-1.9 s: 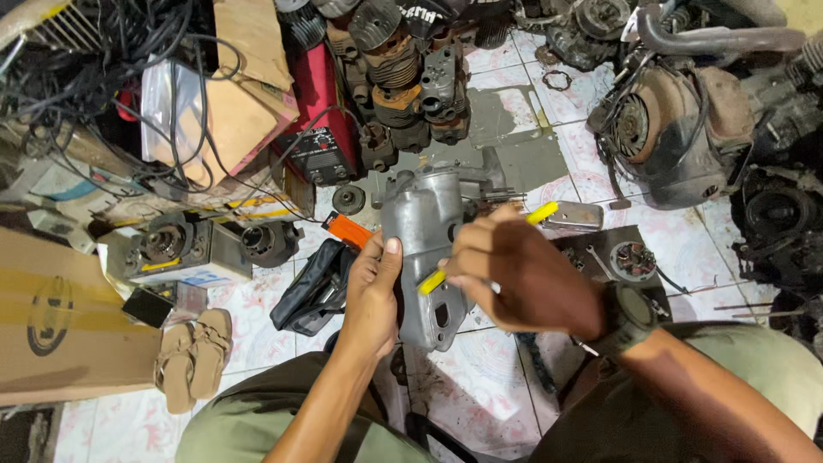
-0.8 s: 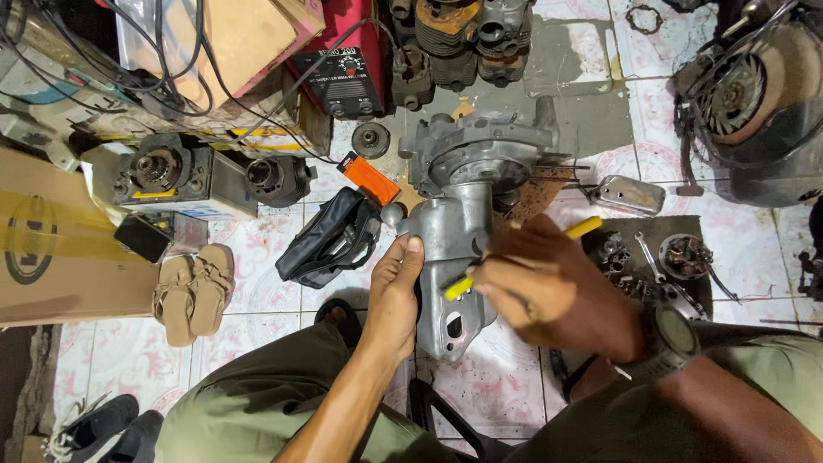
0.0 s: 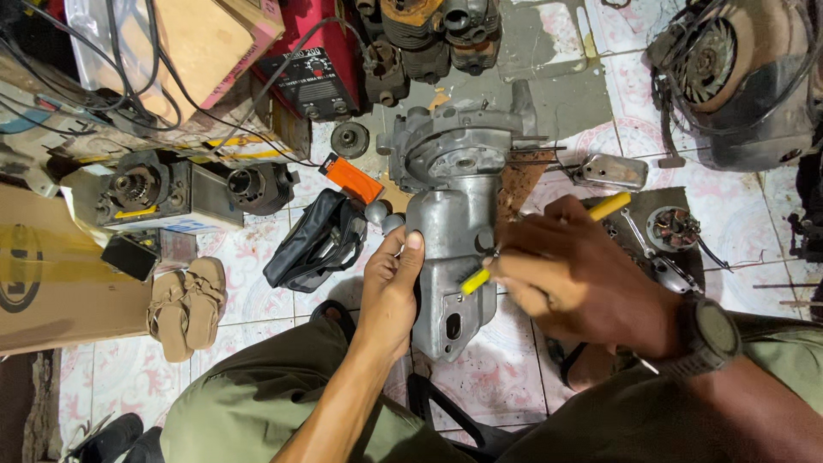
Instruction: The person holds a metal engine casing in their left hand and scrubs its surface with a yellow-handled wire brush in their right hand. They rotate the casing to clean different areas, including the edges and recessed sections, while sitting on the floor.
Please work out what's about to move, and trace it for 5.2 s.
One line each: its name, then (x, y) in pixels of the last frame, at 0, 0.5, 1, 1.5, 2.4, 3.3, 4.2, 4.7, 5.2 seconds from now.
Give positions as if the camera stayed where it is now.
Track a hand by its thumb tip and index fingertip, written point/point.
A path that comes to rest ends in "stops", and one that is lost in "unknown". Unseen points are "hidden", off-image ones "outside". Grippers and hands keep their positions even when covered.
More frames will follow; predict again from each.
yellow-handled wire brush: (545, 243) (537, 256) (534, 250) (535, 244) (535, 243) (535, 241) (531, 243) (524, 254) (529, 244)
left hand: (416, 236)/(433, 237) (425, 247)/(440, 243) (418, 249)/(435, 244) (415, 247)/(432, 251) (415, 250)/(432, 254) (409, 248)/(426, 246) stops
right hand: (511, 271)/(506, 279) (502, 283)/(507, 300) (507, 289)/(504, 300) (514, 285)/(510, 298) (512, 297)/(494, 284) (521, 286)/(508, 289) (508, 303)/(493, 285) (501, 302)/(496, 306) (497, 288)/(486, 282)

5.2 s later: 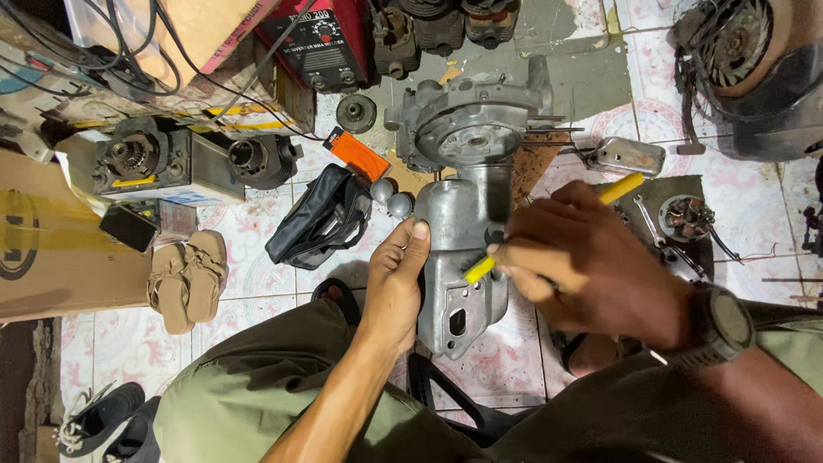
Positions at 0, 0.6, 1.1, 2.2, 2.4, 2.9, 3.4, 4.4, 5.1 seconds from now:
silver metal engine casing: (460, 256) (462, 257) (462, 257) (460, 255) (459, 255) (451, 247) (444, 240) stops
yellow-handled wire brush: (553, 228) (563, 224) (561, 228) (555, 237) (567, 224) (556, 251) (548, 249) (538, 255) (551, 239)
left hand: (422, 227)/(444, 224) (425, 224)/(448, 220) (425, 227)/(447, 220) (422, 225)/(444, 221) (421, 224)/(442, 221) (405, 215)/(432, 211) (409, 213)/(426, 202) (421, 215)/(425, 207) (423, 214)/(427, 204)
right hand: (515, 272)/(505, 266) (526, 285)/(508, 266) (522, 299)/(509, 273) (523, 290)/(510, 283) (529, 288)/(508, 258) (513, 278)/(515, 294) (509, 288)/(486, 279) (496, 291)/(484, 297) (518, 274)/(498, 274)

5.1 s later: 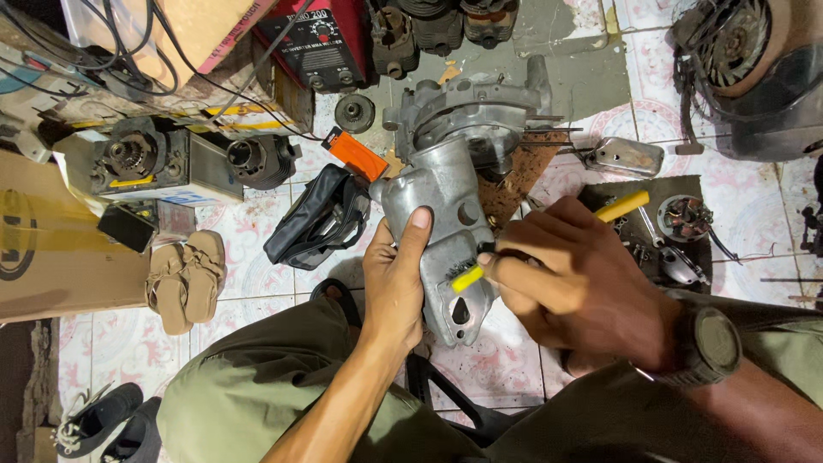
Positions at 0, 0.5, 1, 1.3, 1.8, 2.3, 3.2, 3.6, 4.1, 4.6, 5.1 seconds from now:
silver metal engine casing: (444, 239) (445, 240) (445, 240) (444, 240) (440, 237) (432, 229) (427, 230) stops
yellow-handled wire brush: (549, 240) (534, 263) (544, 252) (545, 248) (536, 254) (543, 247) (549, 238) (551, 236) (530, 261) (553, 237) (523, 269)
left hand: (420, 215)/(425, 205) (424, 216)/(427, 208) (423, 217)/(425, 205) (422, 217)/(423, 203) (419, 215)/(421, 204) (408, 218)/(409, 208) (402, 220)/(403, 205) stops
right hand: (515, 275)/(495, 275) (492, 292)/(489, 306) (499, 285)/(486, 286) (508, 288)/(486, 282) (499, 291)/(489, 300) (502, 280)/(492, 285) (507, 289)/(496, 273) (507, 261)/(515, 278) (480, 289)/(487, 303) (508, 260)/(516, 274) (470, 299)/(487, 306)

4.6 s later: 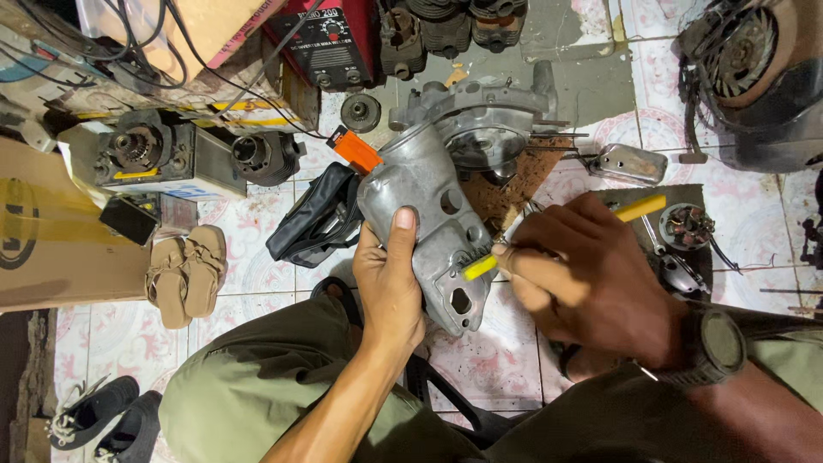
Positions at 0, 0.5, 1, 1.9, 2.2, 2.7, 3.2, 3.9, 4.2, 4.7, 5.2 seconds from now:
silver metal engine casing: (427, 226) (430, 224) (429, 224) (434, 227) (436, 229) (448, 239) (453, 245) (457, 248) (457, 248) (459, 248) (451, 244)
yellow-handled wire brush: (563, 238) (533, 269) (559, 242) (560, 242) (556, 246) (543, 261) (553, 240) (552, 244) (557, 237) (532, 270) (558, 239)
left hand: (403, 215)/(405, 203) (407, 213)/(408, 203) (406, 213)/(406, 203) (409, 211)/(412, 196) (409, 211)/(412, 196) (426, 214)/(429, 207) (437, 215)/(440, 210) (439, 214)/(444, 215) (438, 215)/(444, 214) (440, 216)/(444, 215) (431, 213)/(436, 217)
right hand: (518, 260)/(524, 274) (479, 297)/(495, 305) (516, 270)/(524, 284) (521, 287)/(517, 291) (511, 286)/(509, 291) (504, 306)/(492, 303) (526, 292)/(515, 294) (524, 299)/(508, 300) (517, 299)/(505, 282) (499, 293)/(501, 316) (521, 296)/(514, 291)

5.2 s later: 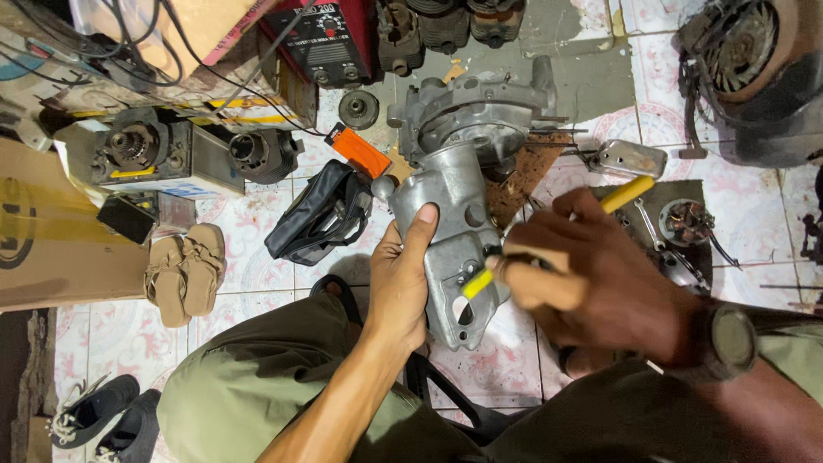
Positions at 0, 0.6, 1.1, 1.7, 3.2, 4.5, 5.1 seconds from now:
yellow-handled wire brush: (557, 237) (552, 239) (536, 260) (554, 240) (528, 271) (555, 242) (569, 227)
right hand: (520, 294)/(512, 289) (518, 301)/(500, 291) (490, 293)/(500, 307) (518, 287)/(512, 293) (490, 299)/(486, 314) (521, 285)/(496, 285) (539, 286)/(514, 263)

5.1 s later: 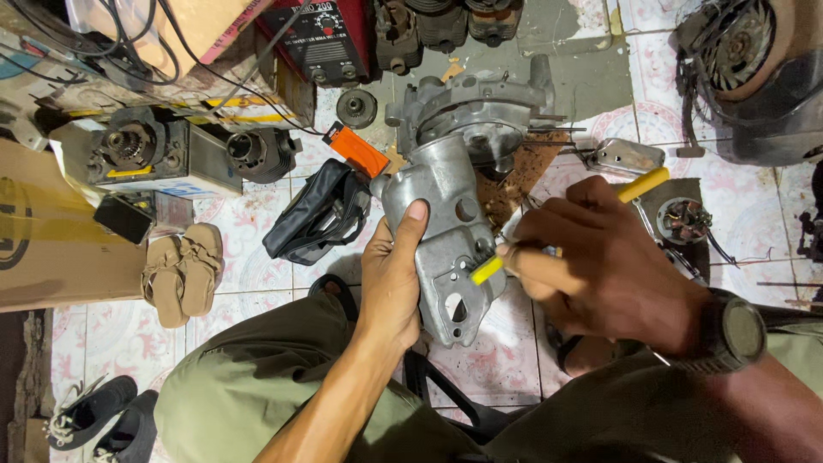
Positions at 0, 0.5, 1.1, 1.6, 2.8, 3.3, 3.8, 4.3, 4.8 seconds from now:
silver metal engine casing: (441, 235) (442, 236) (441, 234) (439, 235) (437, 233) (437, 235) (438, 235) (430, 227) (410, 210)
yellow-handled wire brush: (568, 226) (545, 256) (556, 243) (558, 239) (541, 264) (548, 253) (554, 257) (560, 282) (492, 299)
left hand: (417, 208)/(425, 205) (421, 208)/(428, 209) (418, 207)/(426, 208) (415, 207)/(423, 207) (414, 204)/(420, 204) (414, 208)/(420, 207) (415, 205)/(418, 206) (403, 203)/(408, 195) (389, 208)/(385, 205)
right hand: (538, 286)/(513, 263) (500, 304)/(493, 304) (507, 294)/(505, 292) (514, 287)/(514, 292) (495, 310)/(487, 304) (501, 296)/(491, 286) (501, 298)/(494, 296) (500, 310)/(501, 307) (475, 303)/(491, 301)

